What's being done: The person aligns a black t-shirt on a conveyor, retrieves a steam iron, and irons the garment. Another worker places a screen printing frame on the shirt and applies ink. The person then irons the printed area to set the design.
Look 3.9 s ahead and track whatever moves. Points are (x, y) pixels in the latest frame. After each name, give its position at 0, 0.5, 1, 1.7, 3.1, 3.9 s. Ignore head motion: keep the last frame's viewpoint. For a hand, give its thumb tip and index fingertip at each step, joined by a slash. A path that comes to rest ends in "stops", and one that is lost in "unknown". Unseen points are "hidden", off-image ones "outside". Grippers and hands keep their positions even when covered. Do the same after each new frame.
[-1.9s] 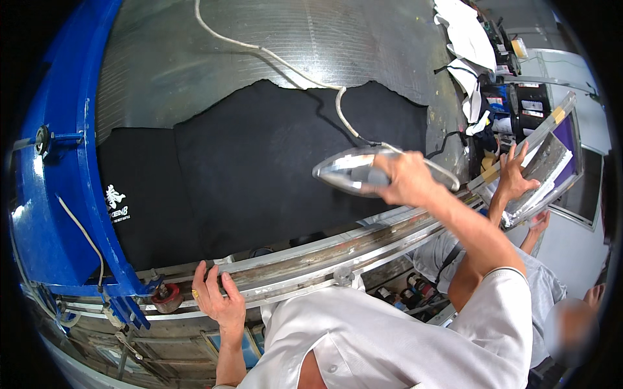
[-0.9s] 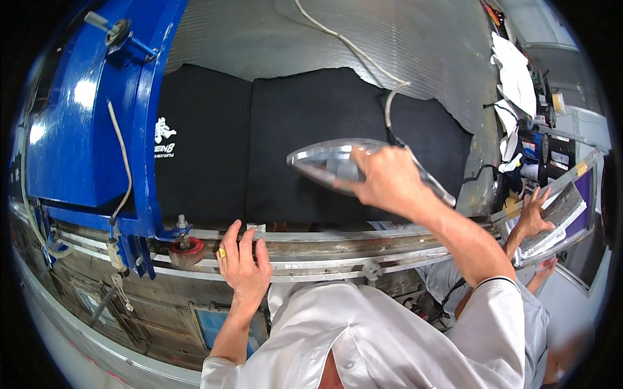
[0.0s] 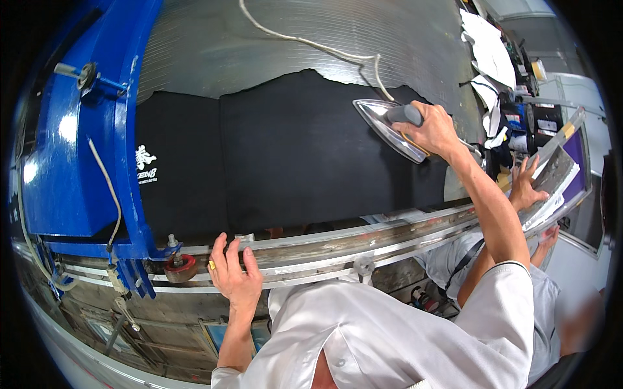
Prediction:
steam iron with grey handle and white cord: (397, 127) (415, 125) (413, 116) (346, 142) hidden hidden
left hand: (243, 250)/(235, 242) (241, 251)/(234, 243) (237, 252)/(233, 244) (242, 252)/(235, 243) (173, 244)/(217, 227) (170, 216)/(191, 211)
right hand: (396, 128)/(407, 119) (414, 126)/(429, 119) (414, 122)/(425, 110) (349, 151)/(369, 133) unknown

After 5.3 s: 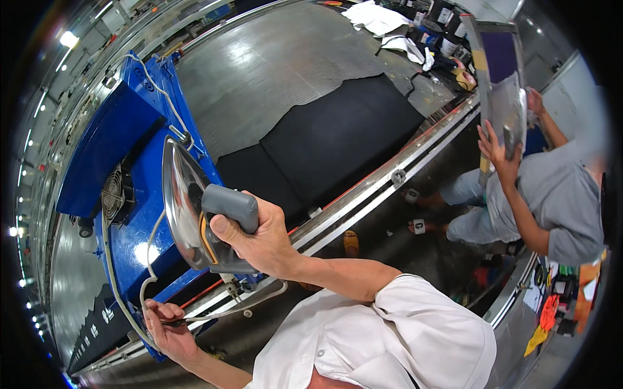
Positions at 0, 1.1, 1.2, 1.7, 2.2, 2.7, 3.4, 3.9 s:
steam iron with grey handle and white cord: (209, 214) (167, 248) (166, 248) (170, 247) (165, 249) (165, 249) (169, 248) (170, 246)
left hand: (147, 309)/(150, 297) (165, 293)/(173, 293) stops
right hand: (212, 223)/(211, 215) (170, 268)/(180, 252) (172, 269)/(181, 253) (174, 268)/(182, 252) (172, 269)/(180, 253) (170, 268)/(180, 256) (176, 266)/(182, 253) (178, 266)/(184, 252)

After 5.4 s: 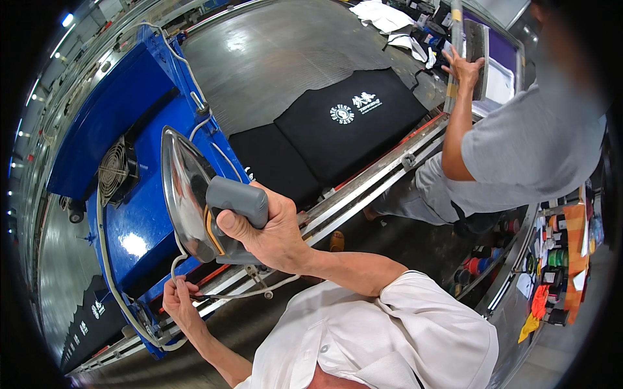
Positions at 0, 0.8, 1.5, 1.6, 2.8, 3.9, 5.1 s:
steam iron with grey handle and white cord: (208, 202) (213, 195) (224, 167) (224, 160) (281, 93) (309, 25) (198, 97)
left hand: (178, 278)/(184, 277) (178, 277)/(184, 277) (163, 278)/(171, 274) (163, 277)/(170, 272) (170, 236)/(169, 212) outside/(189, 2) (172, 112)/(172, 116)
right hand: (219, 220)/(223, 214) (226, 213)/(226, 209) (241, 180)/(235, 175) (240, 175)/(234, 172) (293, 96)/(283, 108) (329, 4)/(324, 17) (189, 79)/(199, 70)

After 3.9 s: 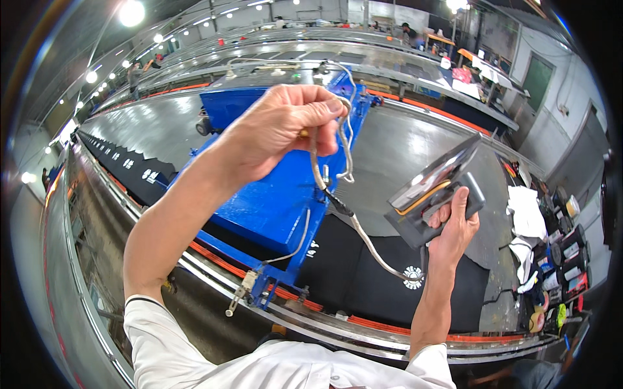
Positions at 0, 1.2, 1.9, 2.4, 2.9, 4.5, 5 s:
steam iron with grey handle and white cord: (435, 194) (316, 182) (299, 169) (395, 208) (420, 271) (565, 122) hidden
left hand: (339, 104)/(341, 120) (291, 176)/(291, 176) (270, 133)/(274, 135) (248, 70)/(244, 72) (243, 68)/(241, 72) (345, 134)/(366, 147) (359, 237)/(385, 269)
right hand: (463, 188)/(452, 197) (319, 166)/(332, 165) (302, 164)/(316, 162) (404, 204)/(425, 204) (430, 270)/(448, 272) unknown

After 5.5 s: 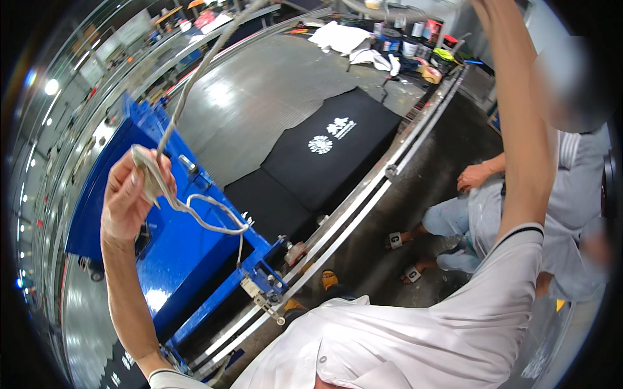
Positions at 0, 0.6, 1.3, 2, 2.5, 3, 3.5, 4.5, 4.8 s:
steam iron with grey handle and white cord: hidden (369, 117) (492, 345) (582, 280) hidden (593, 188) (562, 123) (560, 150) (559, 162)
left hand: (136, 172)/(157, 163) (253, 203)/(250, 193) (413, 307)/(415, 300) (517, 292)/(522, 294) (499, 230)/(498, 225) (561, 204)/(561, 171) (516, 138)/(516, 137) (533, 172)/(537, 171) (540, 164)/(545, 160)

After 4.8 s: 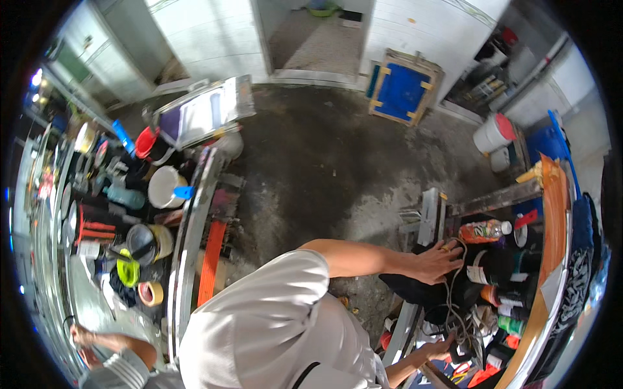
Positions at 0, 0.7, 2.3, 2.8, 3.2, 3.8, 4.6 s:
steam iron with grey handle and white cord: (472, 336) (492, 323) (470, 325) (414, 61) hidden hidden hidden
left hand: (442, 281)/(461, 261) (423, 302)/(435, 298) (374, 132)/(380, 127) (192, 51)/(237, 3) unknown
right hand: (453, 334)/(458, 334) (452, 323)/(456, 326) (447, 343)/(454, 349) (386, 213)/(400, 198) (360, 150)/(364, 146) (331, 99)/(329, 96) (246, 111)/(247, 116)

